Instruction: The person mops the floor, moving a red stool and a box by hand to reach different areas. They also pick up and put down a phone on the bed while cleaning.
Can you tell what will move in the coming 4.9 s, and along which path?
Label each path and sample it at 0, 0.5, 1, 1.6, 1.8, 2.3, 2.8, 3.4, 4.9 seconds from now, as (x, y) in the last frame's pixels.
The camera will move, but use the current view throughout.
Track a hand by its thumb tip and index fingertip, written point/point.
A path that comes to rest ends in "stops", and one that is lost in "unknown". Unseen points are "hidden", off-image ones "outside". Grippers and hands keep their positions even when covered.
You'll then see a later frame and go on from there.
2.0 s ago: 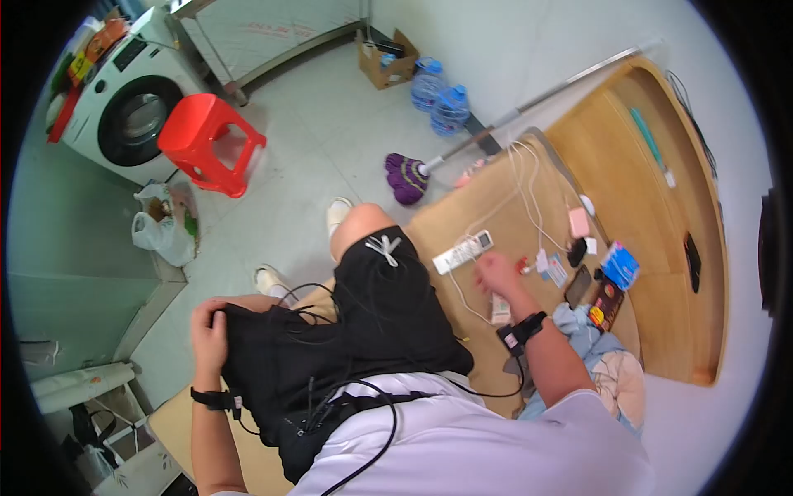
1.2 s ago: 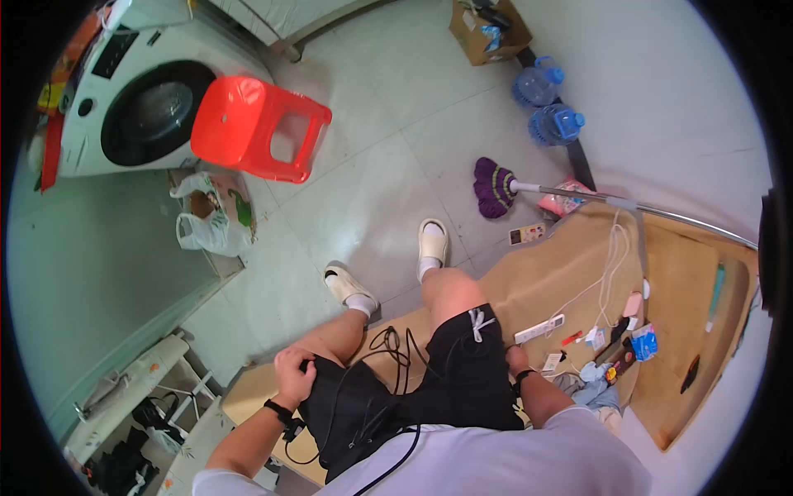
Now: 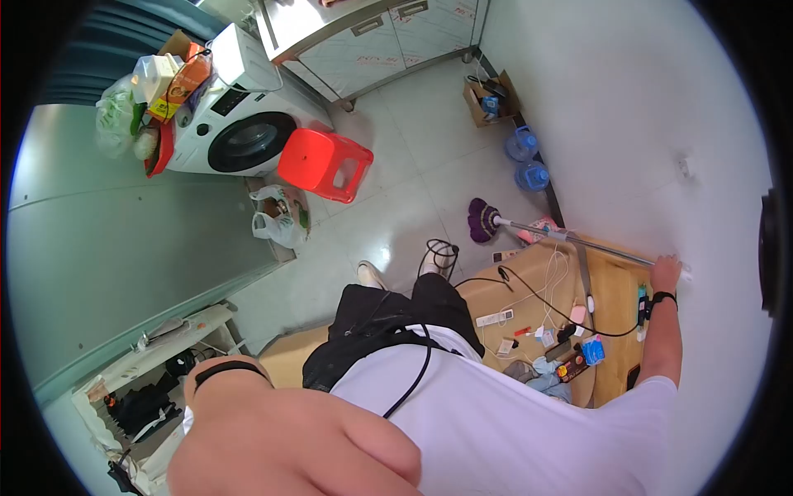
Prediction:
mop with purple head and metal handle: (555, 234) (537, 246) (475, 166) (415, 124) (404, 125) (424, 136) (440, 143) (413, 114) (361, 166)
red plastic stool: (322, 164) (322, 164) (322, 164) (322, 164) (322, 164) (322, 164) (320, 162) (309, 222) (293, 304)
right hand: (656, 267)/(660, 264) (631, 318)/(640, 316) (562, 281)/(569, 285) (432, 178)/(433, 183) (409, 190)/(410, 195) (441, 203)/(450, 197) (469, 202)/(473, 193) (426, 166)/(427, 157) (410, 200)/(405, 180)

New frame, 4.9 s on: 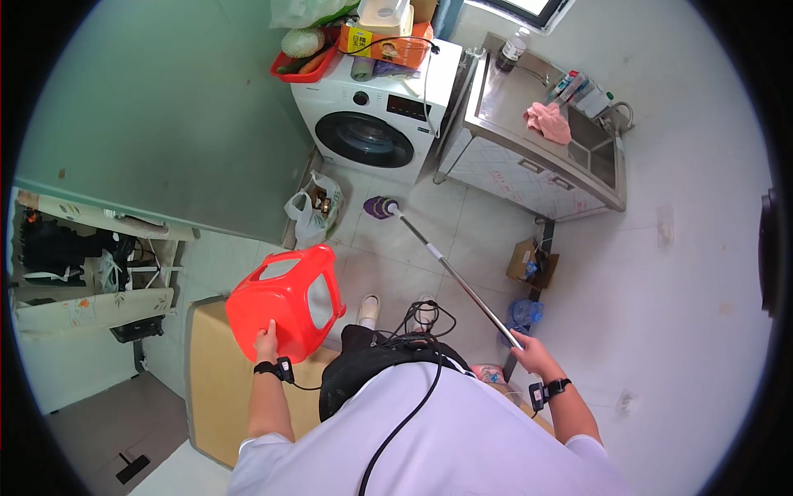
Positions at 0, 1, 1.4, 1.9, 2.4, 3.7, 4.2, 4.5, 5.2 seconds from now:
mop with purple head and metal handle: (435, 252) (442, 287) (437, 317) (446, 284) (411, 291) (396, 223) (418, 275) (394, 291) (358, 276)
red plastic stool: (286, 304) (283, 317) (282, 311) (282, 305) (270, 312) (275, 309) (281, 303) (275, 308) (273, 311)
left hand: (271, 321)/(271, 329) (267, 331)/(269, 336) (268, 322)/(270, 330) (265, 316)/(268, 329) (253, 323)/(257, 332) (259, 322)/(261, 328) (263, 315)/(265, 325) (259, 316)/(262, 326) (256, 321)/(261, 334)
right hand: (515, 352)/(514, 334) (495, 374)/(495, 357) (495, 411)/(497, 393) (481, 390)/(481, 380) (468, 383)/(465, 377) (450, 295)/(448, 285) (467, 363)/(470, 344) (454, 375)/(454, 352) (424, 340)/(414, 320)

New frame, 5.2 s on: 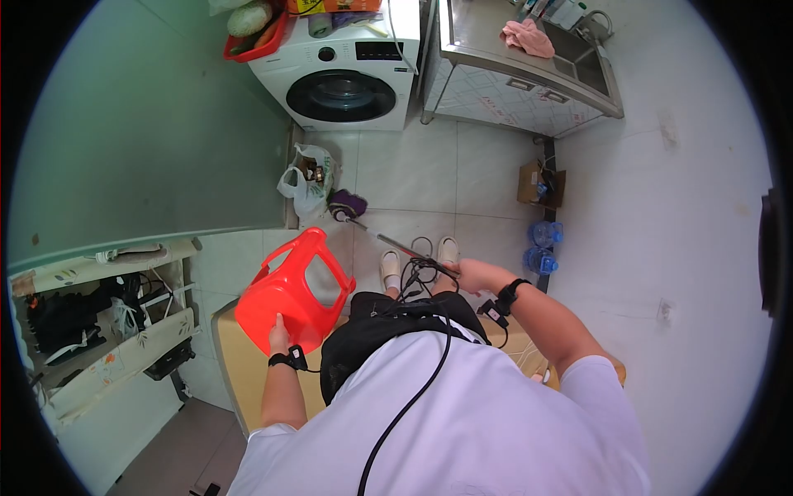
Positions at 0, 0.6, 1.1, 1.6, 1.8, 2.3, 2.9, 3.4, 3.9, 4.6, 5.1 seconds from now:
mop with purple head and metal handle: (373, 233) (435, 243) (497, 269) (525, 222) (524, 190) (492, 197) (478, 211) (479, 213) (490, 233) (482, 317) (484, 329)
red plastic stool: (294, 296) (297, 291) (309, 264) (340, 211) (354, 184) (382, 160) (392, 165) (392, 170) stops
left hand: (279, 313)/(288, 324) (284, 305)/(291, 315) (297, 272)/(298, 283) (336, 211)/(329, 224) (352, 186)/(342, 196) (386, 151)/(375, 163) (397, 156)/(391, 164) (397, 164)/(394, 172) (393, 147)/(391, 151) (322, 145)/(320, 149) (294, 160)/(292, 165)
right hand: (461, 284)/(444, 266) (536, 309)/(533, 304) (563, 357)/(564, 360) (564, 341)/(564, 348) (549, 301)/(547, 307) (509, 314)/(508, 320) (479, 321)/(476, 328) (478, 320)/(478, 329) (478, 362)/(474, 374) (435, 416)/(428, 424) (429, 420)/(418, 424)

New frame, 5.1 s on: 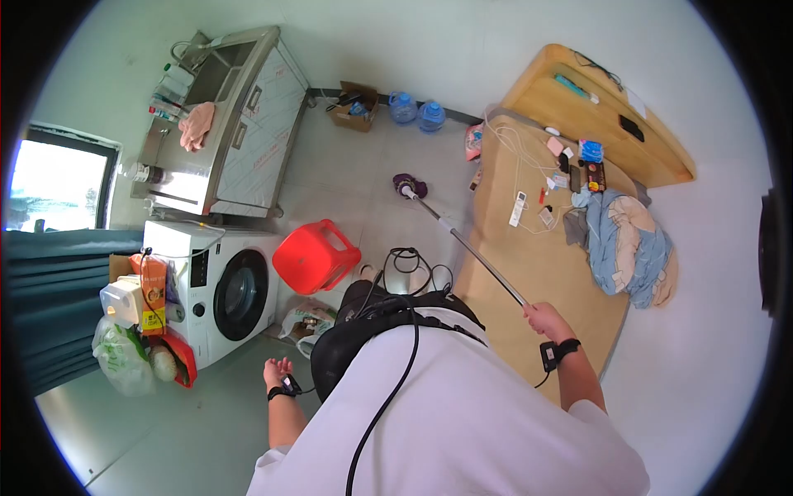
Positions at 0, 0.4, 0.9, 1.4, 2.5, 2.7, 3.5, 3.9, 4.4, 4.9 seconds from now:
mop with purple head and metal handle: (446, 226) (469, 238) (433, 254) (385, 228) (419, 246) (393, 231) (376, 212) (434, 243) (397, 212) (318, 144)
left hand: (270, 358)/(275, 359) (268, 318)/(272, 319) (264, 319)/(267, 320) (260, 330)/(263, 330) (275, 351)/(279, 350) (277, 365)/(281, 363) (291, 384)/(296, 383) (282, 351)/(287, 350) (277, 330)/(282, 330) (240, 270)/(247, 270)
right hand: (527, 306)/(529, 318) (539, 344)/(544, 353) (486, 343)/(495, 356) (458, 317)/(461, 327) (509, 310)/(512, 311) (487, 279)/(492, 279) (459, 249)/(465, 250) (519, 302)/(526, 303) (482, 269)/(490, 278) (383, 176)/(389, 184)

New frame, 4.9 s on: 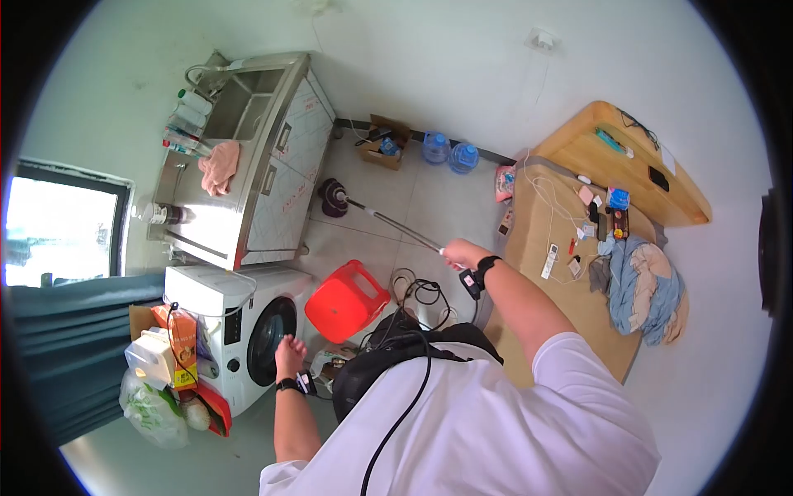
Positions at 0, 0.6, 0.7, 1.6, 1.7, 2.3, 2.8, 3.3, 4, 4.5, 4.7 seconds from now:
mop with purple head and metal handle: (370, 212) (401, 196) (402, 196) (443, 182) stops
left hand: (285, 338)/(292, 336) (426, 223)/(434, 229) (419, 226)/(423, 229) (443, 228)/(445, 230) (444, 228)/(445, 230) stops
right hand: (442, 253)/(446, 260) (437, 232)/(433, 228) (489, 217)/(483, 222) (599, 228)/(608, 224) (598, 227)/(605, 222) (608, 232)/(609, 229) (609, 224)/(609, 228) (608, 222)/(607, 226) (612, 228)/(616, 219) stops

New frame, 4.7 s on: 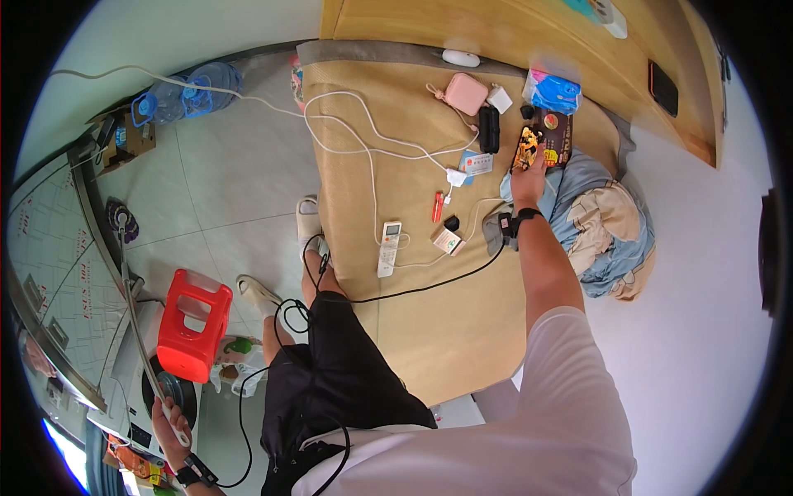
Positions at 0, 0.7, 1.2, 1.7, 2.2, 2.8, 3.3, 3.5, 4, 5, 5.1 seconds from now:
mop with purple head and metal handle: (125, 272) (126, 272) (126, 272) (117, 283) (99, 344) (101, 363) (184, 367) (137, 357) (69, 325) (93, 338) (83, 341)
left hand: (156, 398)/(162, 387) (158, 398)/(163, 386) (158, 396)/(164, 385) (159, 397)/(167, 399) (165, 393)/(174, 388) (182, 445)/(184, 441) (260, 470)/(262, 465) (264, 473)/(266, 466) (309, 493)/(311, 486) (286, 479)/(288, 471) (288, 479)/(290, 470)
right hand: (522, 168)/(543, 147) (523, 166)/(544, 147) (518, 168)/(542, 146) (497, 183)/(520, 164) (215, 393)/(216, 377) (189, 392)/(173, 372) (345, 443)/(341, 427) (268, 422)/(266, 407) (117, 332)/(112, 313) (178, 366)/(198, 373) (153, 359)/(169, 367)

